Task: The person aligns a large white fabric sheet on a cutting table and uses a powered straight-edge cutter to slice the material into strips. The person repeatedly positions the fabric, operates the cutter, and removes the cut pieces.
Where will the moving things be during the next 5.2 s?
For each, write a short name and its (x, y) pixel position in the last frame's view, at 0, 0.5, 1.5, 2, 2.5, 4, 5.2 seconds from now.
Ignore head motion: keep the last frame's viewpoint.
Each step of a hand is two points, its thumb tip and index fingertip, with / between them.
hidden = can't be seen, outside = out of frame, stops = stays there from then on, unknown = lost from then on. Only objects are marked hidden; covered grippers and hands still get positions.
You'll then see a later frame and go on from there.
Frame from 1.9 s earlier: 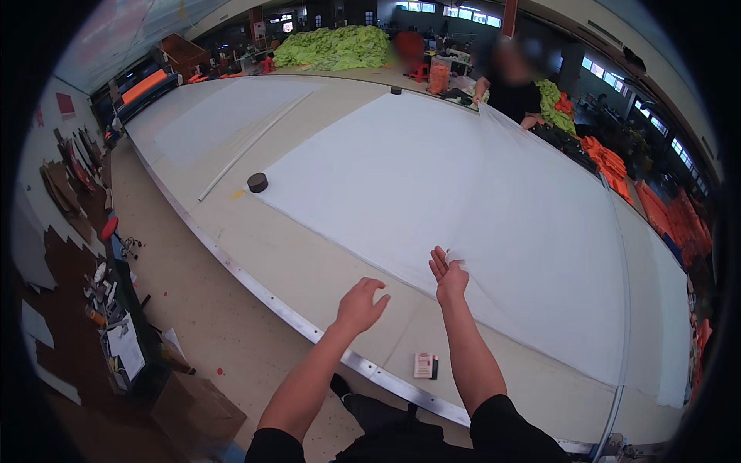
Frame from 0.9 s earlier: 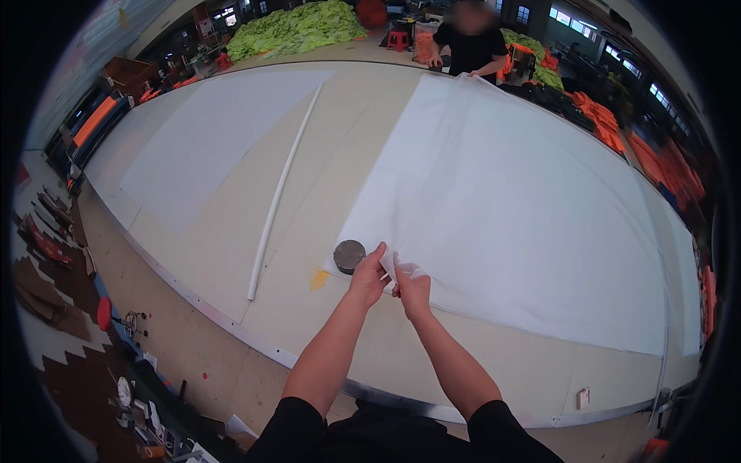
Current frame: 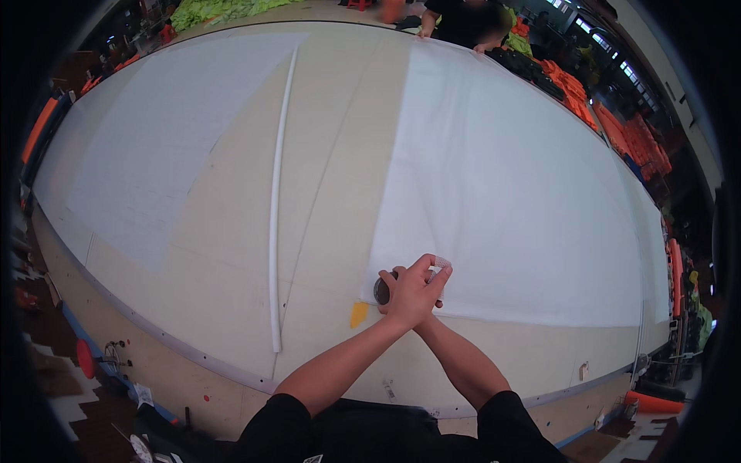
white fabric sheet: (527, 185) (535, 197) (557, 235) (513, 227) (497, 229) (488, 235) (504, 193)
round dark metal weight: (386, 289) (398, 343) (398, 343) (398, 343) (398, 343) (398, 343) (397, 278)
left hand: (449, 269)/(446, 273) (436, 266)/(433, 270) (340, 245)/(342, 244) (361, 272)/(355, 278) (352, 282)/(342, 290) (388, 322)/(373, 300) (409, 274)/(406, 243)
right hand: (384, 297)/(393, 279) (442, 317)/(431, 303) (554, 296)/(551, 300) (568, 323)/(566, 331) (565, 324)/(563, 329) (559, 326)/(560, 328) (553, 335)/(554, 336)

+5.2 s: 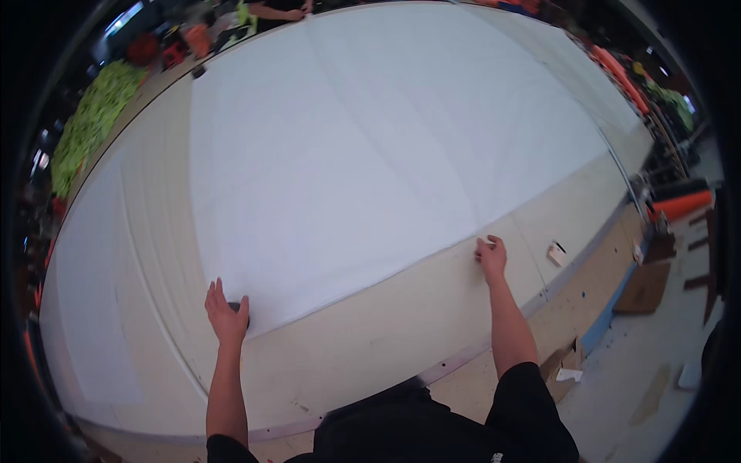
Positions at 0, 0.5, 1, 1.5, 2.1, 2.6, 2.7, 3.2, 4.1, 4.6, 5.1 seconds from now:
white fabric sheet: (376, 156) (376, 156) (376, 156) (376, 156) (503, 107) (518, 91) (523, 92) (529, 100) (543, 96) (532, 80) (539, 81)
left hand: (245, 303)/(220, 284) (466, 311)/(471, 288) (568, 259)/(571, 242) (598, 179)/(593, 176) (584, 154)/(581, 161) (565, 137)/(563, 140) (561, 144)/(559, 148) (568, 168)/(569, 173) (595, 165)/(589, 153) (597, 176)/(588, 162) (596, 176)/(588, 161)
right hand: (476, 241)/(483, 238) (503, 362)/(501, 358) (597, 298)/(594, 296) (622, 188)/(620, 190) (589, 127)/(589, 129) (603, 131)/(601, 130) (604, 132)/(602, 131) (605, 142)/(603, 139) (609, 141)/(610, 136) (573, 96)/(573, 92) (589, 112)/(588, 104)

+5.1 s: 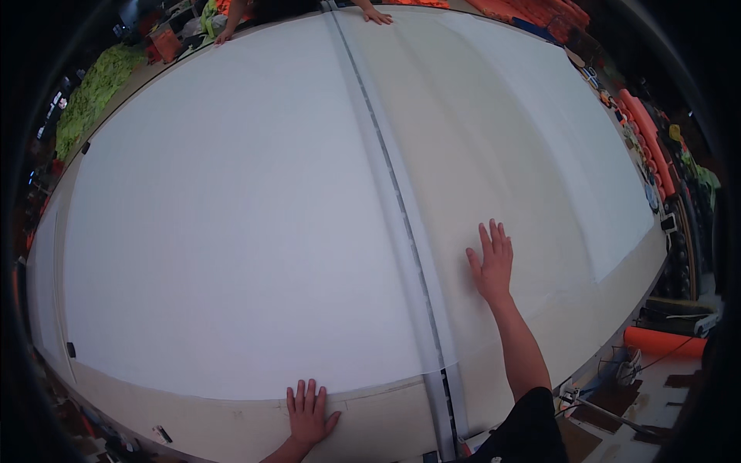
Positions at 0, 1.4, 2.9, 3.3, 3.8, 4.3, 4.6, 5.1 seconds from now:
white fabric sheet: (249, 203) (202, 216) stops
powered fabric cutter with black handle: (477, 457) (477, 457) (477, 457) outside (401, 168) (308, 5) (308, 5) (346, 53)
left hand: (337, 413)/(322, 389) (350, 397)/(336, 374) (403, 390)/(381, 368) (394, 394)/(374, 374) (395, 396)/(376, 375) unknown
right hand: (470, 252)/(484, 228) outside outside/(477, 462) outside (434, 341)/(437, 309) (498, 373)/(509, 357) (595, 352)/(603, 338) (613, 400)/(626, 388)

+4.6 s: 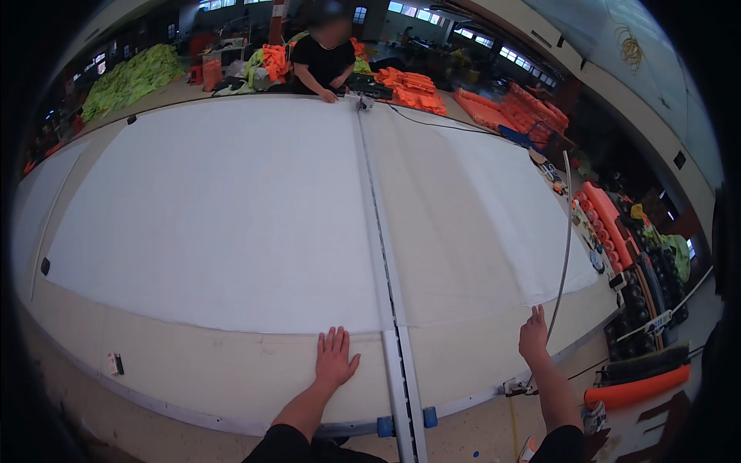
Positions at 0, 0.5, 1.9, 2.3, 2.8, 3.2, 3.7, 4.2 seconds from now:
white fabric sheet: (226, 214) (226, 214) (226, 214) (226, 214) (478, 223) (499, 210) (391, 218) (144, 244)
powered fabric cutter with black handle: (362, 104) (370, 134) (436, 424) (440, 425) (434, 427) stops
long metal cutter rail: (381, 243) (381, 243) (396, 280) (392, 267) (400, 253) (381, 249) stops
left hand: (360, 356)/(348, 333) (359, 356)/(347, 333) (380, 345)/(379, 330) (382, 349)/(379, 337) (413, 317)/(412, 313) (486, 246)/(488, 239) (221, 281)/(220, 278) (91, 305)/(88, 292)
right hand: (528, 338)/(534, 329) (561, 383)/(571, 373) outside outside outside outside outside/(491, 461) (258, 452)/(263, 455)

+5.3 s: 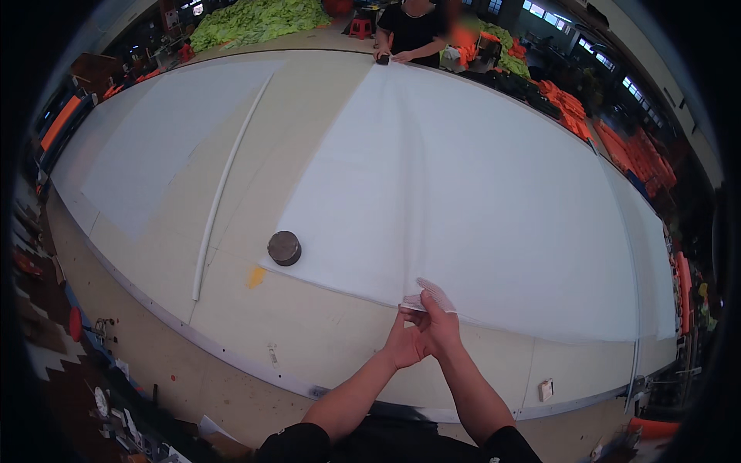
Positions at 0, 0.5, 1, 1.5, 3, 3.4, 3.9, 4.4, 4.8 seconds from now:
white fabric sheet: (509, 208) (421, 178) (413, 173) (447, 181) (429, 219) (442, 220) (417, 208) (436, 198) (448, 199)
round dark metal weight: (284, 248) (284, 248) (284, 248) (284, 248) (284, 248) (284, 248) (296, 316) (291, 250) (287, 252)
left hand: (396, 303)/(434, 313) (276, 227)/(276, 227) (281, 208)/(283, 214) (265, 205)/(268, 212) (262, 264)/(256, 253) (259, 262)/(253, 253) (309, 332)/(299, 301) (299, 264)/(288, 237) (297, 260)/(283, 232)
right hand: (425, 292)/(416, 283) (332, 307)/(345, 282) (280, 278)/(274, 249) (329, 293)/(334, 286) (485, 324)/(494, 322) stops

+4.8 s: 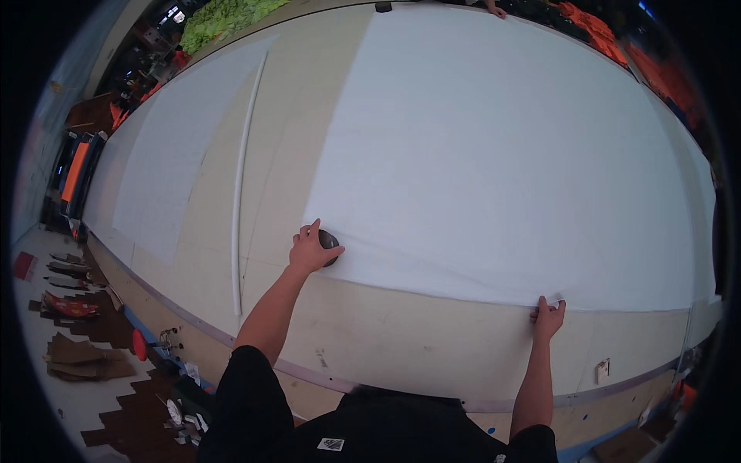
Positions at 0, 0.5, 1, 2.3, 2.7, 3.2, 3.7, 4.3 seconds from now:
white fabric sheet: (498, 162) (514, 138) (514, 138) (621, 203) (660, 226) (675, 240) (675, 236) (679, 205)
left hand: (336, 252)/(316, 224) (403, 295)/(389, 268) (560, 358)/(570, 339) (669, 328)/(673, 317) (675, 305)/(674, 292) (674, 314)/(678, 299) (676, 320)/(679, 304) (674, 324)/(677, 307)
right hand: (543, 298)/(559, 297) (508, 401)/(508, 395) (555, 456)/(554, 451) (690, 285)/(685, 289) (693, 294)/(690, 293) (696, 302)/(694, 302) (694, 304)/(696, 303) (691, 250)/(693, 244)

